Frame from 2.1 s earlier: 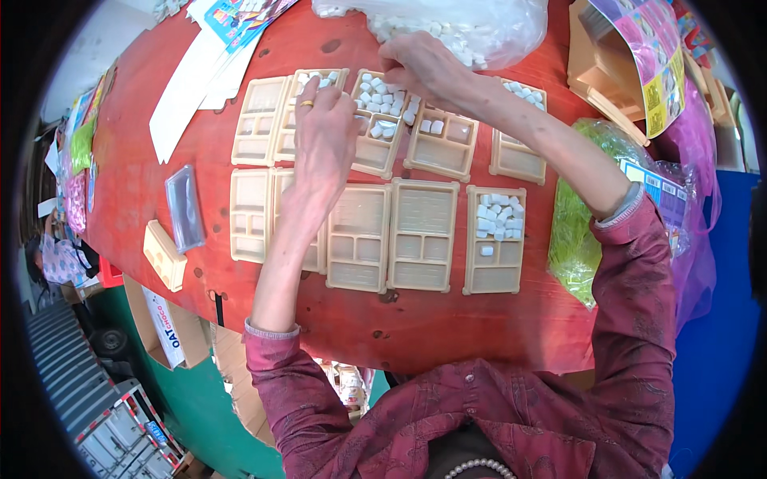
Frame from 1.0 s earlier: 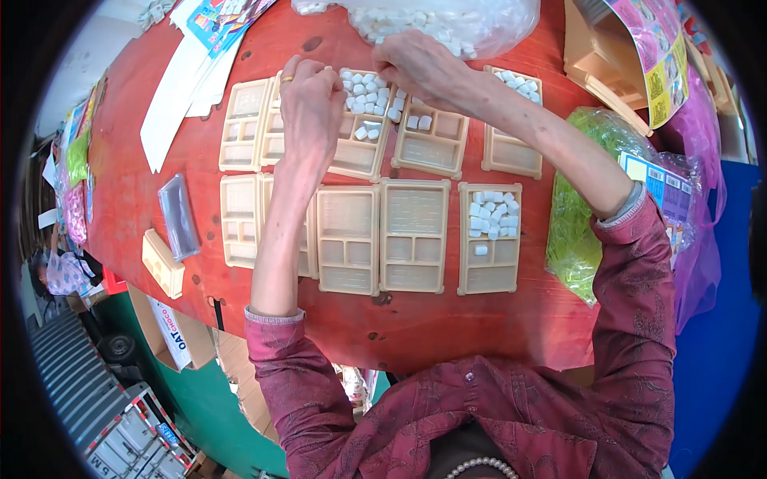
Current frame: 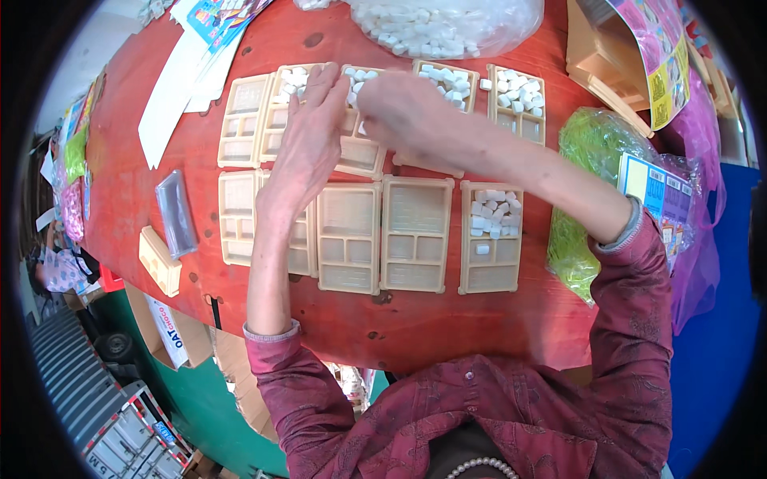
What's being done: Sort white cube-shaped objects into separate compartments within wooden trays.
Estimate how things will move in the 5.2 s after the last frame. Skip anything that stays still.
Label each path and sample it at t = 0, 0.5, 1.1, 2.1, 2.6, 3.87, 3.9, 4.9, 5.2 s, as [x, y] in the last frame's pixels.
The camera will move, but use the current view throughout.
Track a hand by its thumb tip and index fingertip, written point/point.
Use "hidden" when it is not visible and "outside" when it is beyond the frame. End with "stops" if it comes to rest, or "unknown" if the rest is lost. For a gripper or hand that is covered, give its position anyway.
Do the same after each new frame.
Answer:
left hand: [330, 115]/[347, 76] [401, 135]/[381, 77] [402, 134]/[369, 76] [295, 80]/[289, 76] [284, 81]/[284, 72] outside outside outside outside
right hand: [379, 113]/[381, 112] [394, 72]/[404, 67] [396, 77]/[399, 77] outside outside outside outside outside outside

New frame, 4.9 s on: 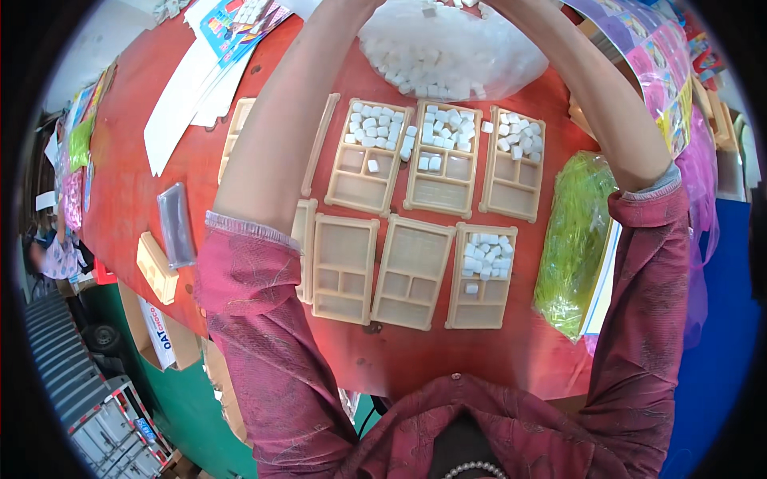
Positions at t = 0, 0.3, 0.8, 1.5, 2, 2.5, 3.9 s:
handful of white cubes: [455, 4] [364, 3] [236, 116] [250, 110] [246, 116] [254, 96] [268, 89]
left hand: outside outside [225, 80]/[237, 96] [245, 117]/[243, 122] [236, 124]/[234, 118] [236, 125]/[233, 125] [236, 132]/[233, 136]
right hand: outside outside/[332, 1] [233, 109]/[233, 96] [270, 111]/[262, 100] [258, 104]/[249, 98] [257, 99]/[248, 93] [267, 95]/[269, 91]

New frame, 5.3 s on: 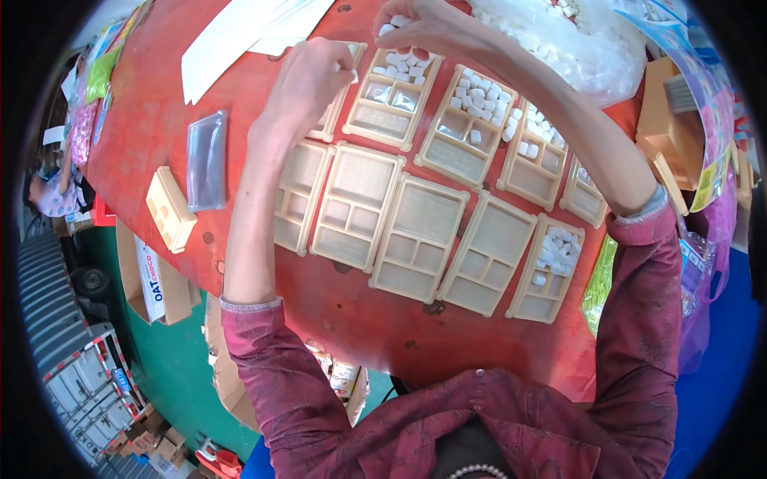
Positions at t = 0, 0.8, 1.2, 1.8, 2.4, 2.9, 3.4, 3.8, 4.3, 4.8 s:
handful of white cubes: [393, 26] [287, 154] [272, 169] [269, 172] [285, 161] stops
left hand: [343, 79]/[339, 72] [284, 160]/[282, 143] [260, 175]/[261, 156] [281, 179]/[266, 154] [297, 186]/[273, 154] [298, 192]/[282, 161] [315, 196]/[279, 156] [314, 194]/[272, 152] [323, 209]/[283, 160] [330, 214]/[293, 160]
right hand: [385, 41]/[384, 45] [296, 156]/[290, 144] [291, 160]/[282, 151] [285, 168]/[272, 160] [288, 124]/[285, 123] [272, 136]/[253, 138] [293, 126]/[287, 122] [291, 135]/[293, 129] [290, 134]/[297, 134] [307, 138]/[310, 129]

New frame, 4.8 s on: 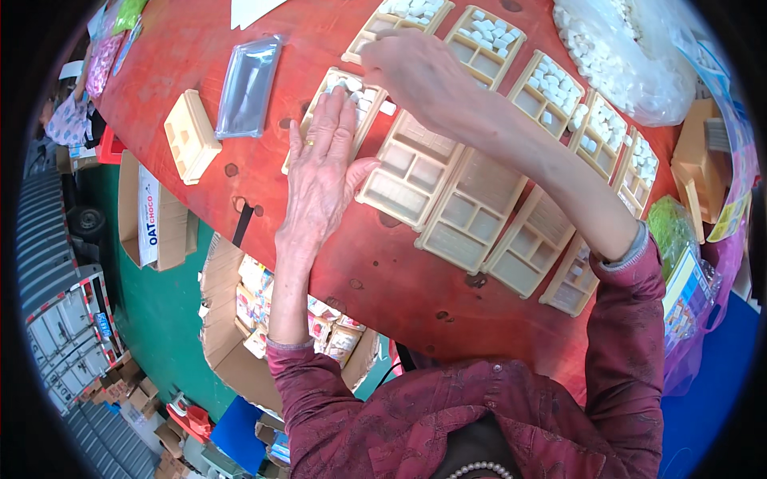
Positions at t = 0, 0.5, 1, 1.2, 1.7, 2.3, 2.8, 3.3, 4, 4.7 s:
clear plastic bag of white cubes: [623, 54] [623, 54] [623, 54] [623, 54] [621, 25] [638, 8] [617, 24] [631, 56] stops
left hand: [379, 164]/[351, 98] [377, 162]/[350, 95] [386, 123]/[372, 45] [468, 75]/[486, 17] [584, 73]/[587, 67] unknown
right hand: [374, 78]/[379, 70] [394, 89]/[412, 83] [611, 1]/outside [585, 3]/outside [609, 15]/[611, 16] outside [618, 7]/[609, 6] [598, 7]/outside outside outside

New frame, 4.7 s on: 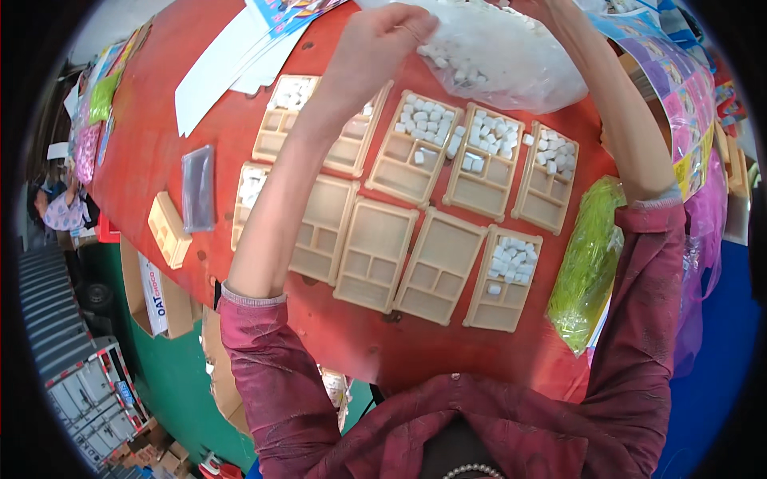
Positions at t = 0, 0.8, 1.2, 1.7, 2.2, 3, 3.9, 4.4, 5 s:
handful of white cubes: hidden [313, 186] [310, 204] [308, 205] [313, 214] [300, 214] stops
left hand: [432, 27]/[435, 23] [286, 197]/[292, 178] [299, 219]/[293, 198] [307, 226]/[297, 204] [308, 225]/[304, 217] [305, 238]/[299, 224] [343, 261]/[309, 212] [340, 257]/[308, 211] [381, 277]/[357, 222]
right hand: outside [319, 193]/[316, 178] [327, 210]/[312, 186] [326, 209]/[309, 185] [335, 217]/[308, 196] [316, 224]/[309, 201] [345, 244]/[340, 236] [362, 228]/[365, 224] [371, 192]/[367, 182]

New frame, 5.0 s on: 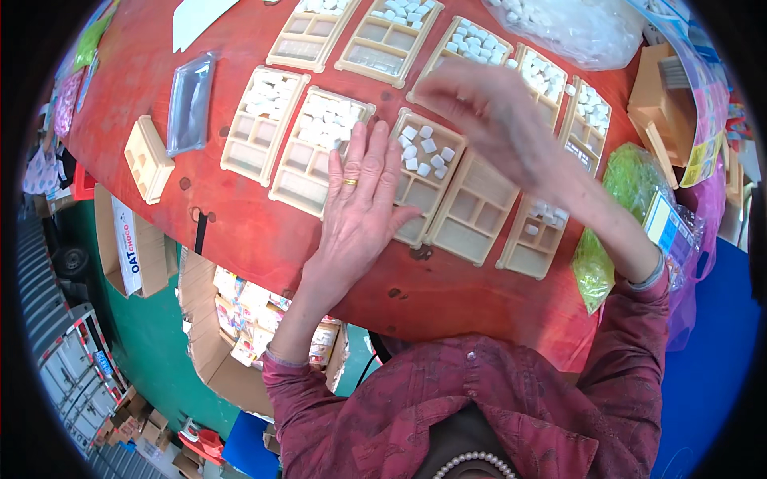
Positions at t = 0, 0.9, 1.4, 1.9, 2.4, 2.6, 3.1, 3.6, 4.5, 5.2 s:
handful of white cubes: hidden hidden outside hidden hidden hidden [526, 124] [493, 155] [481, 157] [426, 134]
left hand: [406, 209]/[394, 139] outside outside outside unknown
right hand: [430, 100]/[425, 89] outside outside outside outside outside [533, 126]/[533, 100] [528, 176]/[512, 152] [528, 180]/[502, 156] [468, 144]/[448, 128]

